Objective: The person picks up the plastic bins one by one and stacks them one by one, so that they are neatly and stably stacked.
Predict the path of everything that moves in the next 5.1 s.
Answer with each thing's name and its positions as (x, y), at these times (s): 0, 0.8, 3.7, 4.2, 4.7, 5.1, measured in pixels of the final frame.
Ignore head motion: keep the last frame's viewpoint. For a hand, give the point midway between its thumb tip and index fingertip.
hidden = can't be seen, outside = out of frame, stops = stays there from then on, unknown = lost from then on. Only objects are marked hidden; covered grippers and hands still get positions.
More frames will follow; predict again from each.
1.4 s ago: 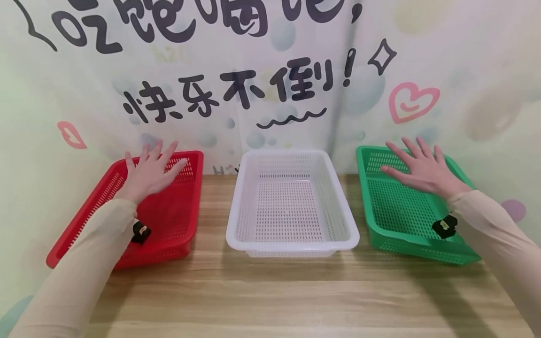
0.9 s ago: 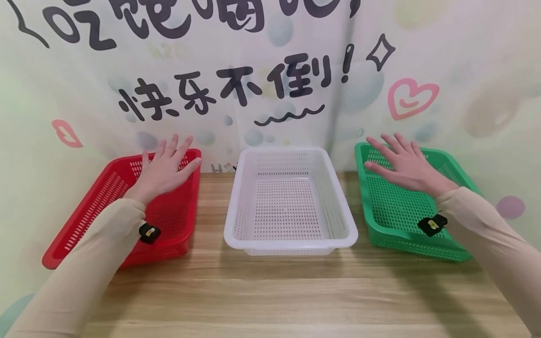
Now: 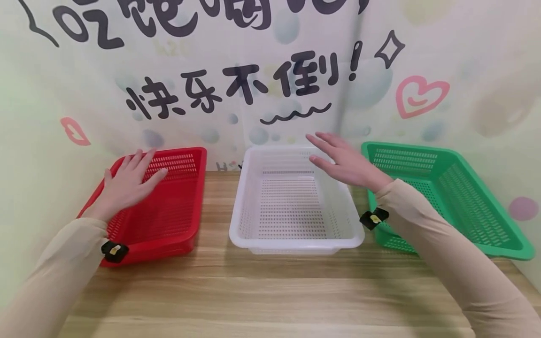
red plastic basket: (148, 206) (148, 206) (147, 207) (140, 204) (149, 197) (157, 193)
left hand: (159, 161) (104, 170) (87, 198) (73, 196) (83, 191) (90, 186)
right hand: (308, 148) (256, 147) (199, 192) (199, 184) (208, 177) (216, 174)

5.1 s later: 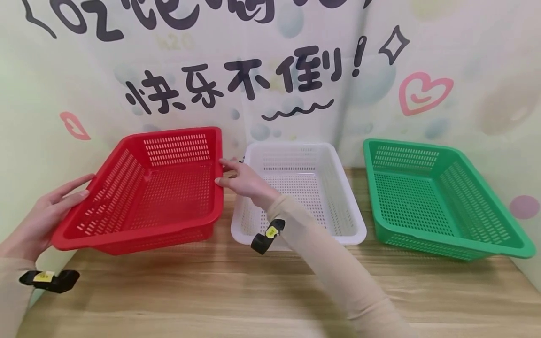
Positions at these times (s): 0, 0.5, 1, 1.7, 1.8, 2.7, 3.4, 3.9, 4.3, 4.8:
red plastic basket: (157, 190) (168, 183) (176, 173) (196, 164) (202, 163) (247, 163) (273, 168) (286, 172) (295, 177) (297, 183)
left hand: (89, 181) (101, 176) (105, 163) (124, 152) (132, 150) (182, 150) (210, 153) (223, 156) (234, 162) (238, 172)
right hand: (217, 170) (231, 166) (241, 161) (264, 151) (270, 150) (312, 148) (334, 158) (346, 161) (355, 165) (354, 172)

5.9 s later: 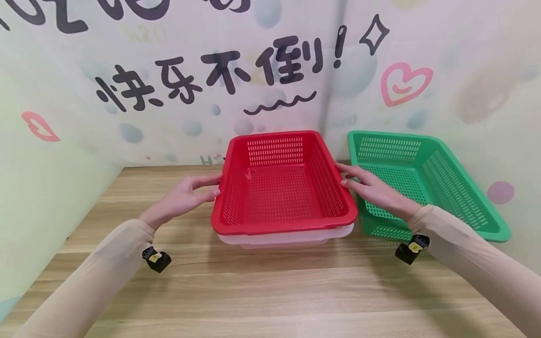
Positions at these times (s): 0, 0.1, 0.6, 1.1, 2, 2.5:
left hand: (221, 184) (220, 182) (219, 184) (224, 181) (243, 182) (269, 193)
right hand: (337, 176) (338, 176) (341, 175) (350, 169) (389, 169) (418, 173)

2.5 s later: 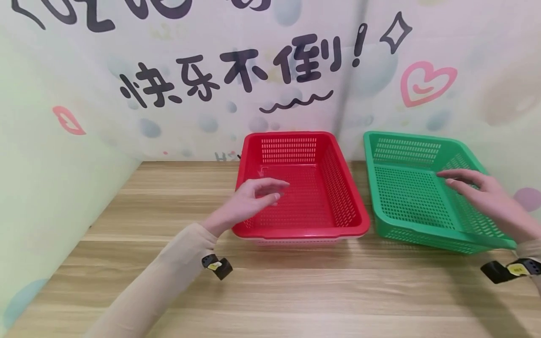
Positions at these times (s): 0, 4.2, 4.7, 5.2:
green plastic basket: (431, 192) (447, 175) (421, 168) (413, 159)
left hand: (284, 192) (384, 162) (357, 157) (348, 143)

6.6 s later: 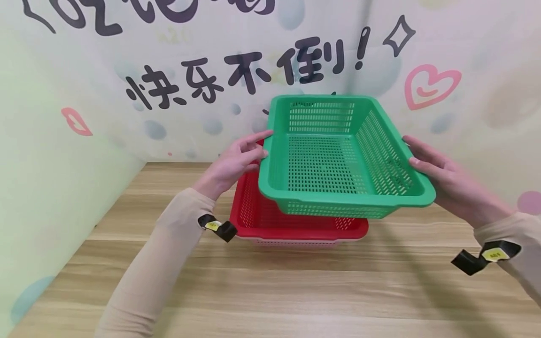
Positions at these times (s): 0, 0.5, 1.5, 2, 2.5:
green plastic basket: (333, 158) (319, 156) (301, 169) (297, 179) (296, 185)
left hand: (270, 142) (255, 143) (238, 155) (239, 168) (239, 176)
right hand: (407, 149) (392, 147) (368, 164) (358, 175) (355, 180)

